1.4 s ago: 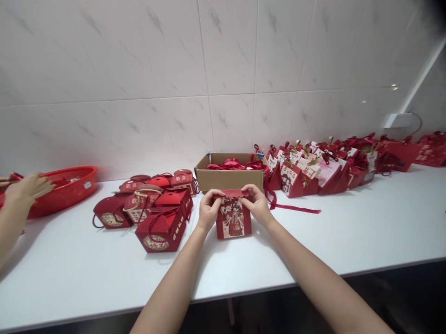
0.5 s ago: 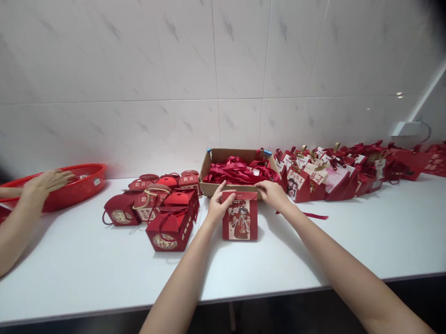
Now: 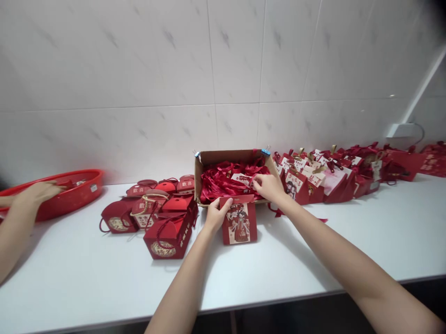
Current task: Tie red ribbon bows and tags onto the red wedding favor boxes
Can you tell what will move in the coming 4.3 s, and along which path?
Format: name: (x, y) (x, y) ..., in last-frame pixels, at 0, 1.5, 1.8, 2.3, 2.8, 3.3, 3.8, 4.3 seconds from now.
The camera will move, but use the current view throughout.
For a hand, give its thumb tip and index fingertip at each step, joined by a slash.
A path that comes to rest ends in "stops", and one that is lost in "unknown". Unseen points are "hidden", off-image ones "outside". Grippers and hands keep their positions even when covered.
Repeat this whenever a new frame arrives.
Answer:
red favor box with couple illustration: (239, 222) (238, 224) (238, 224) (237, 221) (246, 233) stops
gold handle strap: hidden hidden (252, 167) (261, 170) (247, 202) (248, 207) (248, 209) (256, 208)
left hand: (232, 200)/(230, 205) (231, 203)/(229, 207) (231, 203)/(230, 207) (234, 204)/(234, 201) (241, 215)/(240, 213) (242, 215)/(241, 214) (244, 214)/(243, 213) (245, 213)/(243, 211)
right hand: (254, 182)/(251, 183) (241, 160)/(241, 154) (257, 168)/(251, 161) (258, 181)/(258, 180) (250, 204)/(248, 206) (254, 208)/(258, 211) (252, 211)/(259, 211) (249, 206)/(256, 211)

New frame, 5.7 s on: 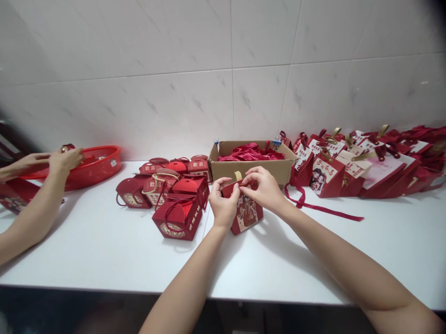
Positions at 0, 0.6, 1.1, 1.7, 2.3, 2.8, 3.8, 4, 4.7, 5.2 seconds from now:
red favor box with couple illustration: (247, 210) (247, 212) (246, 213) (245, 214) (244, 214) (254, 211) (257, 212) (261, 214) stops
gold handle strap: (238, 176) (239, 177) (236, 179) (236, 175) (236, 174) (253, 177) (268, 181) stops
left hand: (238, 185)/(230, 180) (239, 187)/(234, 182) (238, 187)/(234, 181) (239, 187)/(233, 183) (239, 184)/(233, 181) (252, 193)/(249, 190) (255, 195)/(253, 193) (260, 198)/(258, 196) stops
right hand: (241, 187)/(243, 187) (243, 186)/(243, 189) (243, 186)/(241, 189) (248, 185)/(243, 184) (246, 184)/(243, 184) (250, 169)/(250, 184) (277, 190)/(277, 185) (277, 189)/(278, 194) (274, 197)/(275, 194) (270, 192)/(270, 192)

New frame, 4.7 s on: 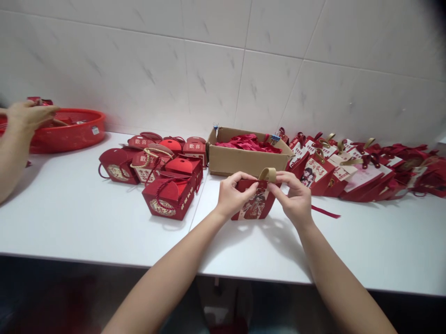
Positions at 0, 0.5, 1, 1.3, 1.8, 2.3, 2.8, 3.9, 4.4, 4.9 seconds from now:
right hand: (271, 185)/(272, 183) (267, 181)/(267, 181) (267, 179)/(268, 179) (265, 180)/(266, 178) (265, 180)/(268, 179) (268, 186)/(275, 180) (261, 185)/(266, 175) (258, 188)/(267, 185) (256, 191)/(265, 185) (259, 189)/(268, 187)

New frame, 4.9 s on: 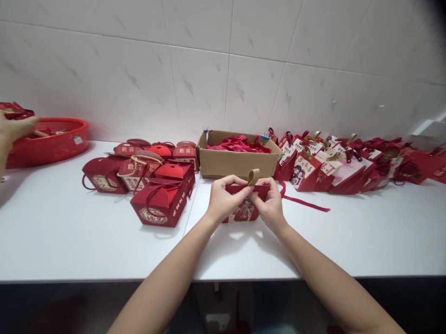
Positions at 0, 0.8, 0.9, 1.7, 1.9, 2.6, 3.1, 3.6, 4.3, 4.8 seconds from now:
red favor box with couple illustration: (243, 205) (247, 201) (259, 200) (305, 172) (295, 175) (292, 164) (292, 170) stops
gold handle strap: (254, 176) (256, 169) (270, 169) (336, 154) (319, 148) (306, 142) (307, 145) (307, 145) (307, 145) hidden
red satin ribbon: (301, 201) (301, 201) (301, 201) (301, 201) (301, 201) (301, 201) (321, 202) (286, 192) (289, 205) (285, 226)
left hand: (253, 189)/(247, 187) (245, 184)/(239, 173) (251, 191)/(244, 174) (247, 191)/(245, 183) (246, 193)/(245, 184) (242, 196)/(245, 186) (242, 198)/(245, 188) (242, 198)/(245, 189) (250, 194)/(247, 198) (249, 200)/(246, 193)
right hand: (250, 190)/(259, 188) (252, 206)/(251, 188) (264, 205)/(263, 190) (302, 178)/(315, 177) (291, 179)/(305, 178) (287, 174)/(300, 170) (270, 188)/(267, 186) (254, 205)/(254, 206) (239, 207)/(238, 212) (258, 180)/(252, 184)

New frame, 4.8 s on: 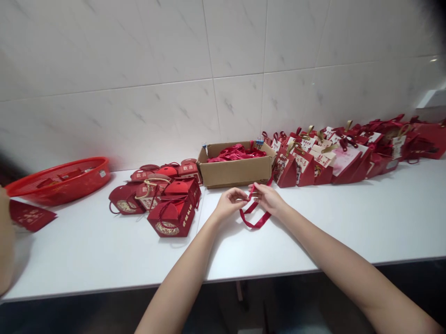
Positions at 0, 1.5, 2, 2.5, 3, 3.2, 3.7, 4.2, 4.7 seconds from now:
red satin ribbon: (256, 218) (271, 223) (274, 218) (273, 216) (269, 215) (271, 213) (268, 210) (260, 219) (256, 220)
red favor box with cord handles: (171, 216) (225, 224) (238, 213) (246, 219) stops
left hand: (248, 203)/(244, 197) (223, 240)/(206, 201) (232, 195)/(238, 194) (241, 198)/(247, 200) (245, 201)/(247, 205) (242, 197)/(243, 200) (231, 193)/(239, 192) (228, 197)/(228, 197) (227, 196)/(228, 193)
right hand: (254, 183)/(250, 188) (258, 191)/(248, 191) (251, 191)/(245, 193) (248, 198)/(259, 207) (246, 201)/(258, 210) (248, 191)/(249, 195) (246, 180)/(243, 188) (239, 197)/(241, 206) (237, 201)/(238, 208)

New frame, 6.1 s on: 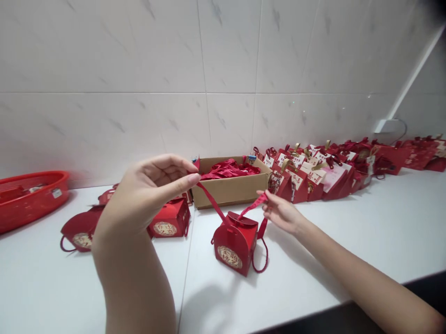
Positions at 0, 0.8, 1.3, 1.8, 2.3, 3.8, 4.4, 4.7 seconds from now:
red satin ribbon: (231, 218) (250, 202) (256, 203) (260, 203) (256, 200) (242, 178) (237, 180) (239, 175)
left hand: (197, 178)/(193, 174) (200, 152)/(196, 153) (202, 153)/(199, 147) (207, 155)/(203, 154) (216, 151)/(202, 150) (242, 176)/(239, 186) (237, 185)/(245, 182) (230, 176)/(225, 170)
right hand: (265, 190)/(259, 192) (253, 165)/(251, 168) (274, 152)/(272, 150) (281, 148)/(282, 148) (268, 152)/(264, 155) (257, 174)/(243, 178) (249, 182)/(244, 192) (254, 163)/(247, 171)

